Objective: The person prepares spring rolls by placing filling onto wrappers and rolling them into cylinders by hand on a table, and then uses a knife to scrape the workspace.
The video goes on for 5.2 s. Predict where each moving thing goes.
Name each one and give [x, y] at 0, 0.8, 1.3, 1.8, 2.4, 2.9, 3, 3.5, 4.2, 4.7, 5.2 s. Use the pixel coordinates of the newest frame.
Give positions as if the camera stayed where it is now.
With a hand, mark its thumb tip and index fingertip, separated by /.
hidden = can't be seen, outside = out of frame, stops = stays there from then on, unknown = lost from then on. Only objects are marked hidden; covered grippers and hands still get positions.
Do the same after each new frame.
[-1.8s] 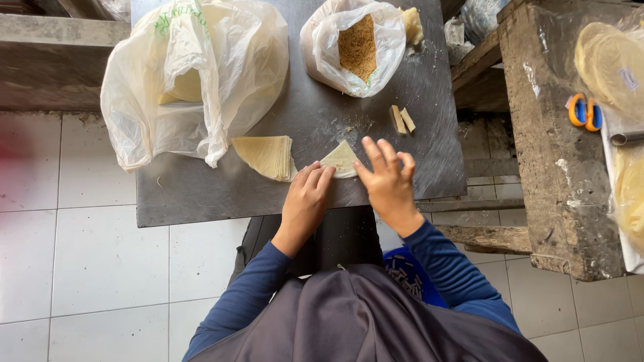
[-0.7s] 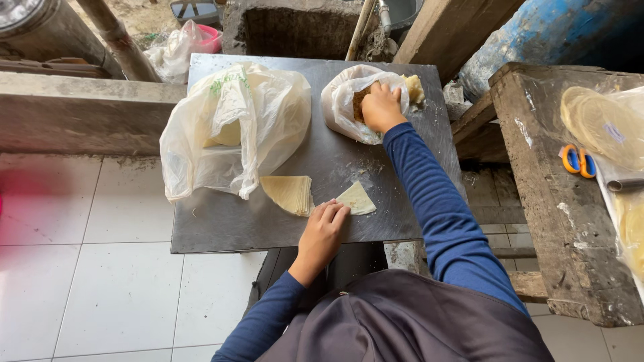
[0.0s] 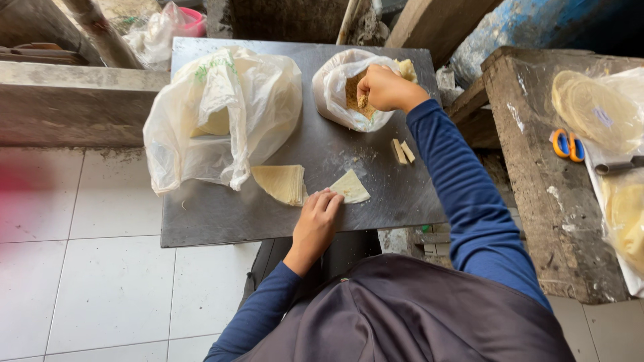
left hand: [331, 212]/[340, 195] [335, 195]/[335, 177] [336, 193]/[336, 178] [340, 196]/[337, 179] [348, 196]/[349, 179] [359, 210]/[361, 192] [358, 214]/[361, 195] [349, 211]/[359, 196] [355, 207]/[356, 195] [357, 199]/[359, 187] [351, 196]/[356, 186]
right hand: [375, 97]/[363, 101] [374, 191]/[349, 187] [375, 204]/[362, 188] [374, 204]/[382, 196] [369, 201]/[377, 198] [365, 199]/[372, 191] [365, 200]/[370, 192] [364, 199]/[365, 195] [357, 209]/[359, 195] [358, 197]/[358, 192] [362, 198]/[362, 192]

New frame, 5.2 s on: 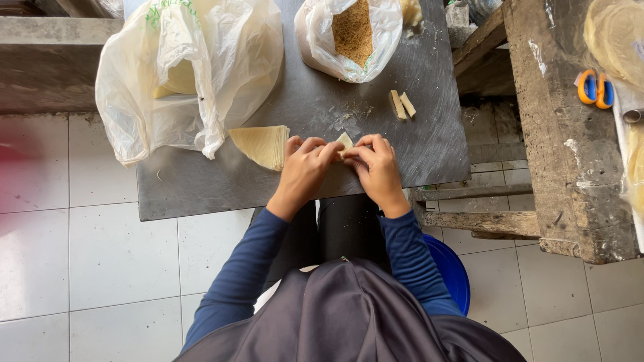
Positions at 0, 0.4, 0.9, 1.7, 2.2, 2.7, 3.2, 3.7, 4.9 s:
pale triangular spring roll wrapper: [344, 145] [341, 145] [342, 149] [341, 154] [340, 147] [330, 143] [415, 103] [409, 105] [409, 105]
left hand: [336, 156]/[340, 145] [341, 153]/[331, 137] [334, 155]/[338, 147] [333, 156]/[333, 147] [331, 124]/[316, 96] [278, 144]/[264, 126] [257, 149]/[249, 129] [234, 139]/[233, 128] [305, 167]/[305, 150]
right hand: [349, 158]/[349, 152] [343, 154]/[350, 151] [344, 156]/[347, 152] [344, 156]/[350, 153] [341, 117]/[353, 112] [331, 140]/[336, 134] [414, 99]/[419, 95] [388, 126]/[394, 119] [337, 171]/[345, 145]

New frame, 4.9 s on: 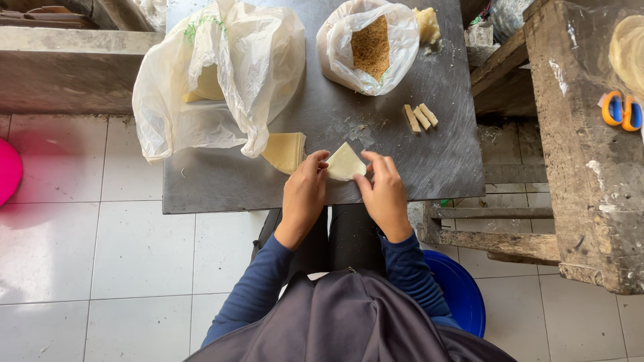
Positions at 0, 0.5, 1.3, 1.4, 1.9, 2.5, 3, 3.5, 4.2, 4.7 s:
thin translucent triangular spring roll wrapper: [344, 163] [327, 165] [339, 163] [334, 164] [398, 137] [360, 154] [357, 151] [358, 151] [354, 154] [355, 156]
small bunch of yellowish triangular wrappers: [343, 164] [324, 166] [334, 164] [329, 165] [286, 145] [280, 149] stops
left hand: [323, 170]/[324, 154] [329, 181]/[316, 154] [344, 181]/[333, 152] [337, 172]/[332, 152] [286, 149]/[279, 133] [318, 168]/[317, 150] [347, 188]/[350, 160] [350, 186]/[353, 161] [356, 202]/[358, 170] [358, 202]/[359, 172]
right hand: [353, 176]/[363, 151] [334, 168]/[330, 166] [343, 171]/[346, 169] [341, 174]/[342, 173] [397, 139]/[399, 135] [346, 171]/[341, 162] [442, 53]/[431, 24] [450, 58]/[434, 46] [368, 147]/[357, 135] [370, 147]/[360, 136]

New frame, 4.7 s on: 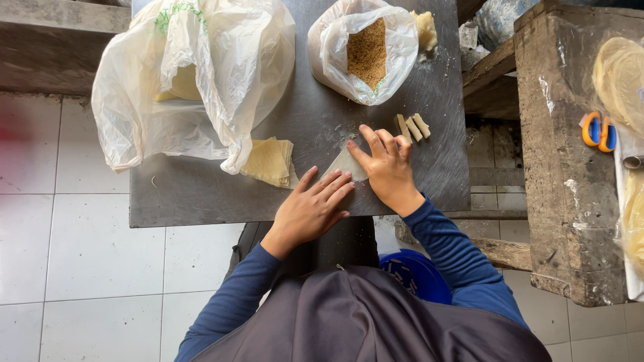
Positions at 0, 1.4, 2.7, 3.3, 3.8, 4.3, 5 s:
left hand: [347, 214]/[349, 183] [346, 212]/[350, 184] [327, 181]/[328, 161] [329, 180]/[338, 160] [343, 176]/[348, 157] [345, 180]/[347, 163] [340, 176]/[342, 153]
right hand: [361, 156]/[351, 144] [363, 71]/[349, 20] [356, 172]/[342, 151] [360, 172]/[358, 158] [368, 178]/[376, 155] [358, 176]/[361, 152] [350, 179]/[353, 141]

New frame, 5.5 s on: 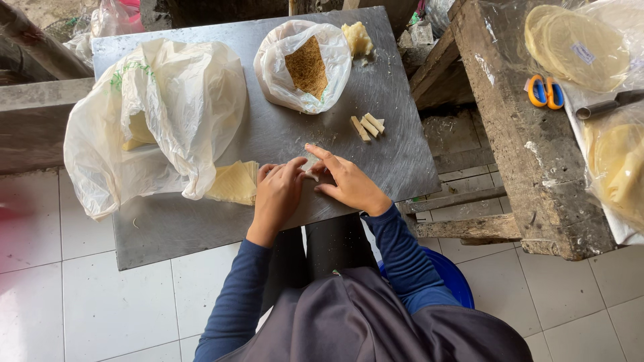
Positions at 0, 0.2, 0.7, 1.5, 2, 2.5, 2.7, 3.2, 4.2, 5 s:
thin translucent triangular spring roll wrapper: [310, 168] [311, 170] [309, 160] [309, 162] [310, 170] [311, 172] [309, 171] [308, 171] [373, 129] [376, 123]
left hand: [302, 173]/[304, 160] [303, 179]/[305, 161] [306, 171]/[301, 152] [307, 172]/[295, 153] [305, 170]/[305, 156] [308, 176]/[306, 162] [302, 176]/[303, 160] [303, 163]/[291, 142] [236, 188]/[213, 170] [351, 141]/[360, 122]
right hand: [316, 188]/[308, 144] [314, 175]/[310, 142] [313, 171]/[311, 144] [313, 170]/[316, 141] [313, 171]/[310, 150] [315, 174]/[315, 152] [316, 173]/[314, 155] [306, 160]/[313, 144] [358, 132]/[370, 108] [405, 134]/[382, 119]

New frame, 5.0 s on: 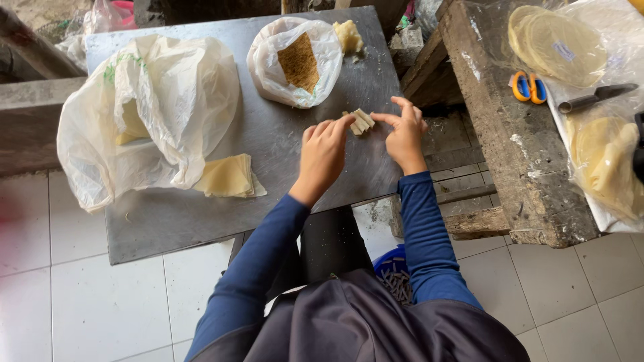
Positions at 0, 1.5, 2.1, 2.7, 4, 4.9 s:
left hand: [341, 135]/[350, 116] [363, 111]/[366, 100] [361, 113]/[365, 100] [362, 113]/[366, 101] [364, 119]/[367, 96] [234, 172]/[231, 166]
right hand: [395, 131]/[372, 116] [397, 131]/[379, 109] [388, 122]/[375, 110] [373, 128]/[377, 110] [372, 125]/[376, 102] [379, 123]/[386, 104]

